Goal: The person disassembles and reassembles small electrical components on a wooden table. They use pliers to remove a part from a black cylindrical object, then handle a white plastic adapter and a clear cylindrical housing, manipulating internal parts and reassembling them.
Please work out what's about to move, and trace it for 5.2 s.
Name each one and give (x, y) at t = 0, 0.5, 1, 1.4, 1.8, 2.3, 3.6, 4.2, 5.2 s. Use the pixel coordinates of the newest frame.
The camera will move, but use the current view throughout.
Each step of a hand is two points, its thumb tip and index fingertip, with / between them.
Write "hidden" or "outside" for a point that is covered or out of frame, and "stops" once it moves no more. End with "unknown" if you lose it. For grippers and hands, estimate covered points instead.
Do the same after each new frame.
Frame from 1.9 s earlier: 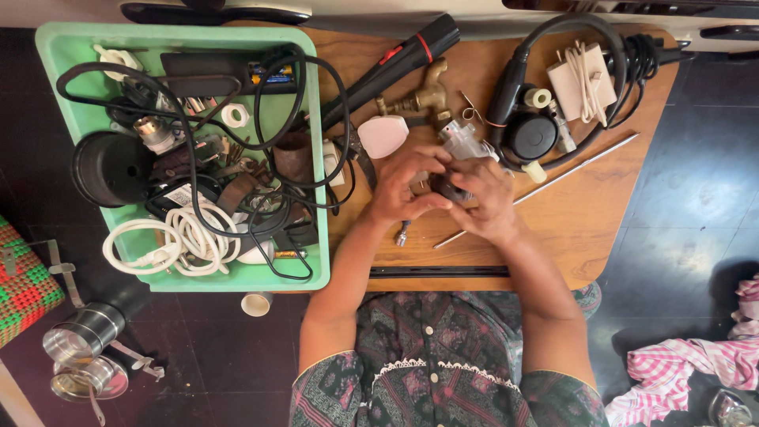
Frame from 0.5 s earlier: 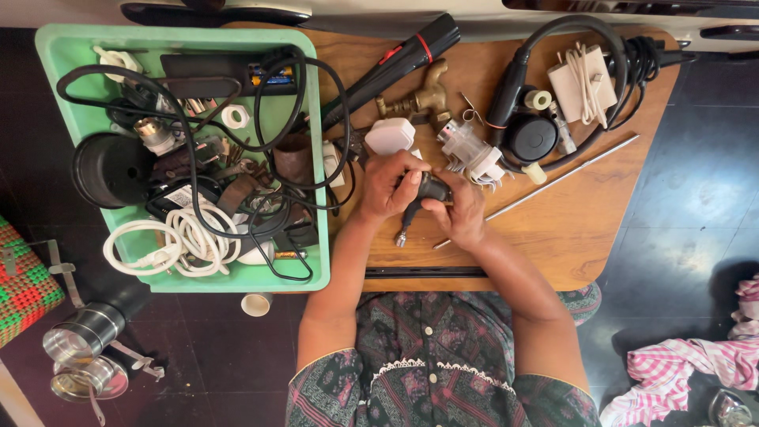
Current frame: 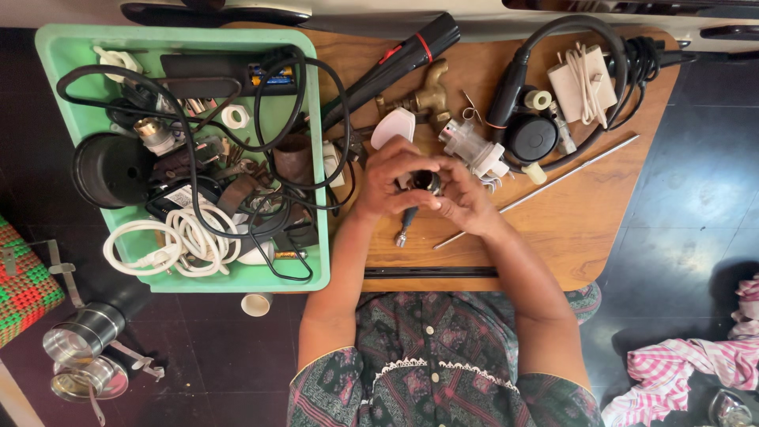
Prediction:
black bulb holder body: (423, 181) (435, 187) (434, 192) (436, 183) (427, 188) (435, 193) (413, 151) (417, 166) (409, 167)
black bulb holder cap: hidden hidden hidden (450, 179) (443, 195) hidden (454, 180) (454, 190) (461, 172)
left hand: (435, 201)/(433, 167) (433, 204)/(458, 166) (433, 213)/(446, 190) (442, 203)/(449, 180) (427, 211)/(443, 184) (427, 206)/(449, 185) (412, 164)/(414, 140) (427, 176)/(433, 157) (389, 171)/(416, 155)
right hand: (433, 202)/(429, 163) (444, 207)/(426, 185) (449, 206)/(441, 176) (445, 185)/(460, 158) (432, 219)/(440, 182) (461, 211)/(432, 205) (438, 180)/(454, 162) (440, 184)/(446, 177) (445, 186)/(461, 160)

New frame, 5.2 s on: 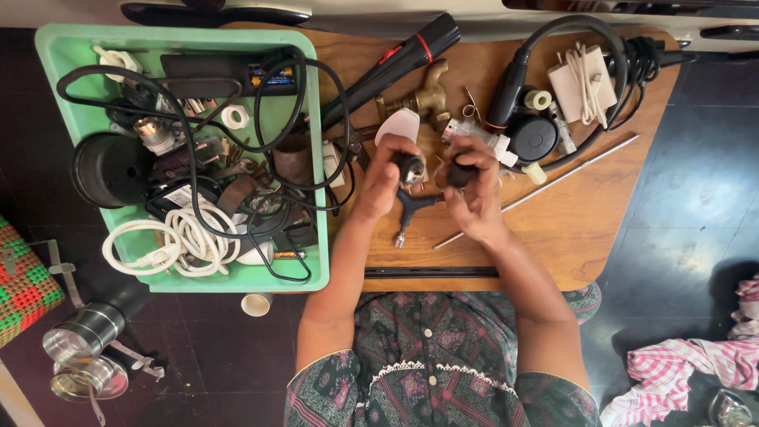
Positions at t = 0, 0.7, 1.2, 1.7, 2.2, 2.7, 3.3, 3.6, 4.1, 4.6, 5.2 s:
black bulb holder body: (409, 167) (403, 166) (430, 167) (429, 160) (435, 163) (405, 150) (382, 152) (391, 141) (392, 145) (407, 146) (418, 153)
black bulb holder cap: (461, 172) (458, 169) (456, 169) (454, 163) (460, 167) (471, 172) (393, 180) (396, 175) (398, 175) (404, 176) (411, 180)
clear cylindrical plastic housing: (478, 139) (478, 139) (478, 139) (478, 139) (478, 139) (478, 139) (478, 139) (478, 139) (456, 161) (448, 163) (448, 163)
left hand: (389, 171)/(416, 155) (385, 169)/(411, 153) (432, 187)/(434, 151) (430, 181)/(431, 147) (436, 183)/(440, 148) (392, 158)/(413, 143) (350, 146)/(395, 143) (363, 144)/(391, 123) (360, 152)/(392, 129) (384, 154)/(406, 127) (399, 154)/(421, 135)
right hand: (445, 187)/(461, 160) (451, 182)/(464, 164) (454, 179)/(462, 176) (449, 178)/(464, 157) (457, 193)/(472, 149) (467, 183)/(486, 179) (476, 188)/(485, 184) (560, 166)/(553, 160) (493, 177)/(484, 164) (471, 171)/(474, 163) (482, 151)/(480, 137)

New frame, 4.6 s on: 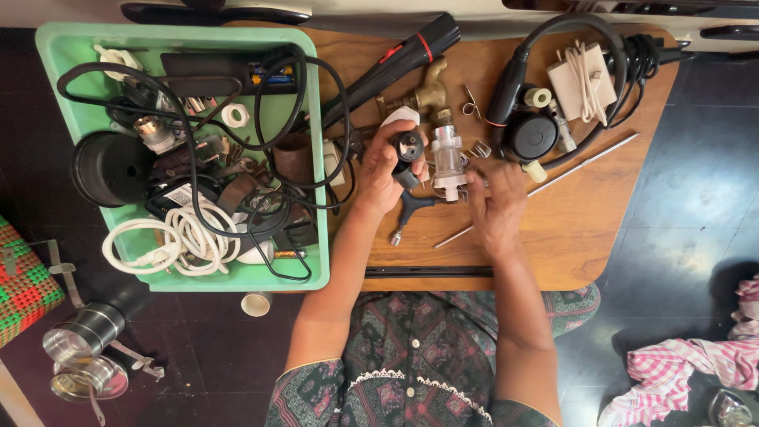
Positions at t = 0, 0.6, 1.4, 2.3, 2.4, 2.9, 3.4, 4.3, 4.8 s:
black bulb holder body: (408, 146) (419, 153) (417, 155) (404, 150) (397, 152) (378, 157) (383, 163) (381, 170) (385, 164)
black bulb holder cap: (404, 177) (412, 181) (409, 179) (403, 179) (398, 179) (389, 181) hidden hidden hidden
clear cylindrical plastic housing: (448, 163) (448, 163) (448, 163) (441, 154) (450, 154) (489, 154) (484, 140) (468, 156) (458, 166)
white plastic adapter: (401, 119) (401, 119) (401, 119) (401, 119) (401, 119) (401, 119) (401, 119) (414, 136) (425, 139)
left hand: (385, 154)/(407, 127) (400, 154)/(422, 135) (398, 158)/(422, 138) (380, 151)/(409, 134) (373, 150)/(402, 135) (352, 146)/(386, 146) (357, 152)/(392, 149) (358, 162)/(387, 159) (358, 156)/(386, 150)
right hand: (472, 172)/(475, 164) (483, 152)/(481, 137) (491, 148)/(484, 144) (423, 201)/(434, 161) (436, 178)/(442, 158) (481, 174)/(479, 158) (450, 150)/(445, 139) (426, 167)/(438, 145) (455, 181)/(460, 178)

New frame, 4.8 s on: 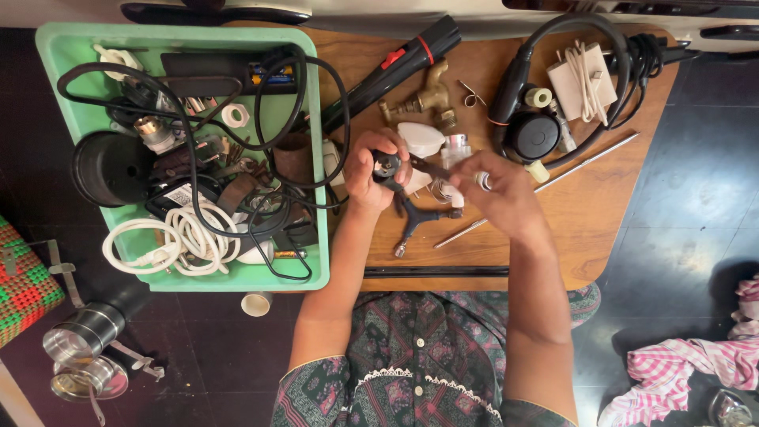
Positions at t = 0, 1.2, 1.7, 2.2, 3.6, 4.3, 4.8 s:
black bulb holder body: (385, 165) (403, 166) (412, 166) (407, 171) (412, 158) (422, 169) (433, 175)
flat hinged metal tool: (432, 168) (432, 155) (444, 187) (439, 208) (457, 194) (430, 200) (434, 204)
left hand: (359, 156)/(387, 151) (415, 177)/(422, 157) (395, 169)/(415, 145) (382, 167)/(420, 161) (397, 170)/(417, 141) (402, 167)/(432, 159) (426, 187)/(439, 161)
right hand: (456, 182)/(460, 179) (487, 167)/(476, 156) (481, 185)/(474, 185) (466, 206)/(457, 206) (487, 178)/(475, 192) (446, 192)/(449, 195) (452, 197)/(455, 207)

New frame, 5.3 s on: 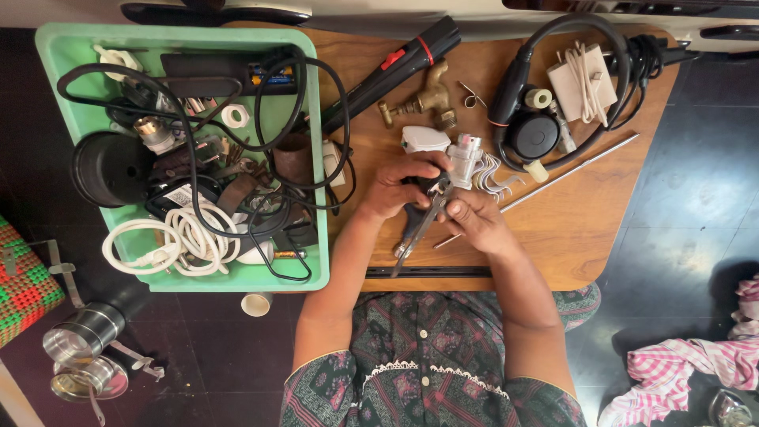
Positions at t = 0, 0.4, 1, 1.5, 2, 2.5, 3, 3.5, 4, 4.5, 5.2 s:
black bulb holder body: (433, 181) (425, 189) (428, 193) (436, 182) (433, 192) (432, 199) (433, 196) (434, 195) stops
left hand: (424, 201)/(435, 173) (407, 176)/(438, 184) (412, 176)/(437, 183) (427, 196)/(436, 169) (419, 170)/(441, 188) (435, 173)/(439, 194) (433, 168)/(441, 189) (434, 168)/(442, 187) (429, 174)/(443, 189) (428, 169)/(444, 184) (428, 171)/(453, 183)
right hand: (452, 205)/(444, 221) (451, 207)/(454, 217) (445, 212)/(448, 213) (465, 192)/(457, 209) (459, 209)/(461, 211) (453, 215)/(461, 213) (455, 211)/(459, 208) (455, 212)/(460, 210) (457, 211)/(460, 207) stops

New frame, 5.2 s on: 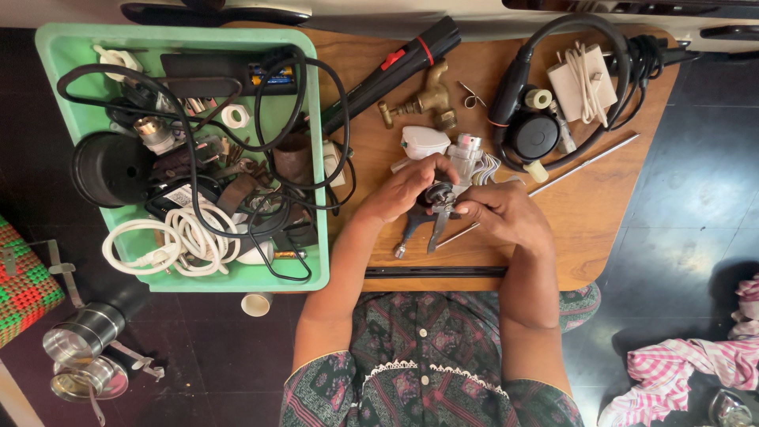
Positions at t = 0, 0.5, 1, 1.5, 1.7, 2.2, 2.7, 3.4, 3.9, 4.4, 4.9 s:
black bulb holder body: (439, 193) (443, 189) (444, 191) (446, 193) (446, 181) (445, 173) (427, 167) (444, 187) (449, 182) (444, 178) (442, 181)
black bulb holder cap: hidden (422, 201) (423, 201) (426, 204) (427, 197) (427, 199) (411, 187) (423, 197) (425, 197) (422, 196) (418, 196)
flat hinged metal tool: (442, 217) (446, 212) (449, 215) (450, 216) (452, 209) (447, 208) (452, 221) (444, 211) (451, 207) (452, 205) (444, 209)
left hand: (428, 172)/(453, 183) (432, 171)/(453, 180) (437, 174)/(453, 184) (436, 176)/(452, 187) (435, 177)/(457, 171) (432, 187)/(441, 161) (410, 170)/(428, 152) (435, 171)/(451, 176) (437, 181)/(452, 167) (441, 193)/(438, 164) (424, 168)/(449, 176)
right hand: (459, 207)/(465, 206) (464, 202)/(467, 202) (464, 208)/(467, 205) (466, 208)/(472, 207) (468, 195)/(476, 204) (465, 193)/(457, 208) (471, 207)/(464, 217) (463, 201)/(468, 205) (469, 197)/(474, 207) (474, 186)/(463, 205) (460, 199)/(466, 207)

